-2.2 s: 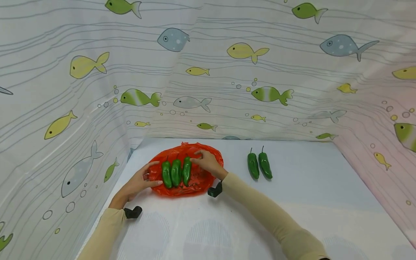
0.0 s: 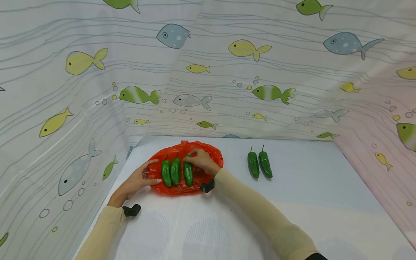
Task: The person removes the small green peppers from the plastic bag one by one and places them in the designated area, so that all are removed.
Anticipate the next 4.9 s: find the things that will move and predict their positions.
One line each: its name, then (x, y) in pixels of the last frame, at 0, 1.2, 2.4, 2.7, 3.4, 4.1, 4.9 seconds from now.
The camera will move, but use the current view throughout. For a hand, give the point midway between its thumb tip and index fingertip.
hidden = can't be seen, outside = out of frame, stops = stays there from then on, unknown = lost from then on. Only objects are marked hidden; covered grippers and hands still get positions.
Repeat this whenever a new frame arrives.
small green pepper: (188, 173) (192, 168) (210, 166) (213, 165) (223, 163) (229, 162) (240, 161)
right hand: (182, 159) (186, 154) (204, 151) (207, 150) (217, 148) (223, 147) (234, 146)

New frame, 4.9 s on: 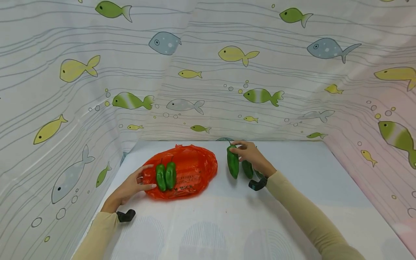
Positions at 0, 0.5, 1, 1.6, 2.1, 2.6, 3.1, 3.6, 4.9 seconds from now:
small green pepper: (233, 162) (237, 162) (242, 162) (248, 163) (253, 163) (258, 163) (262, 165) (268, 166) (271, 166)
right hand: (227, 148) (231, 147) (236, 148) (244, 148) (247, 148) (251, 149) (258, 150) (263, 151) (268, 153)

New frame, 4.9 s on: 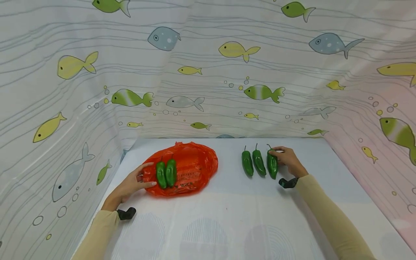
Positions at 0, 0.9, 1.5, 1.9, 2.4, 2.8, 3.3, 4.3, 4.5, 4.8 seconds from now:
right hand: (268, 151) (266, 151) (266, 152) (267, 151) (268, 146) (261, 145) (250, 145) (227, 148) (220, 149) (212, 151)

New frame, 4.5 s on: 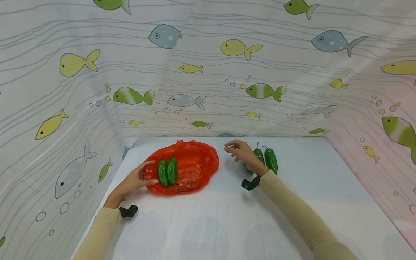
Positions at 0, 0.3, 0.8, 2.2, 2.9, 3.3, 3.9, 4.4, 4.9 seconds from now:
right hand: (221, 148) (213, 150) (203, 154) (176, 162) (171, 162) (169, 161) (169, 161) (168, 163) (167, 166)

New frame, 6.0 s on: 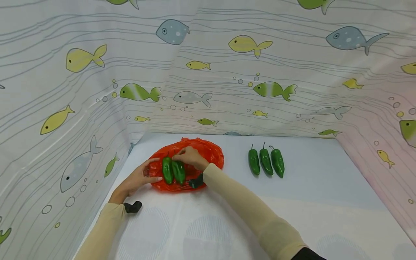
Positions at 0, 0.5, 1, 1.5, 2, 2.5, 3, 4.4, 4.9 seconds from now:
small green pepper: (179, 171) (182, 172) (191, 173) (201, 169) (212, 166) (217, 164) (227, 163) (256, 161) (266, 161)
right hand: (170, 159) (173, 161) (182, 160) (192, 155) (205, 153) (211, 149) (221, 148) (250, 146) (262, 146)

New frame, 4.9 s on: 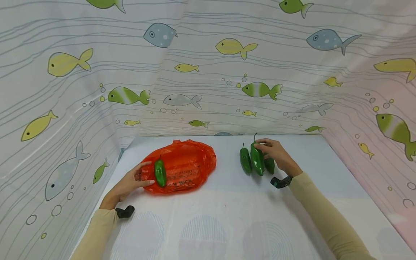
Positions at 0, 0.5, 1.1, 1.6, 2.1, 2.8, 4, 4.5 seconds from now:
small green pepper: (257, 159) (266, 159) (276, 159) (282, 159) stops
right hand: (253, 144) (260, 144) (271, 144) (277, 145) (276, 147) (276, 148) (279, 151) (280, 148)

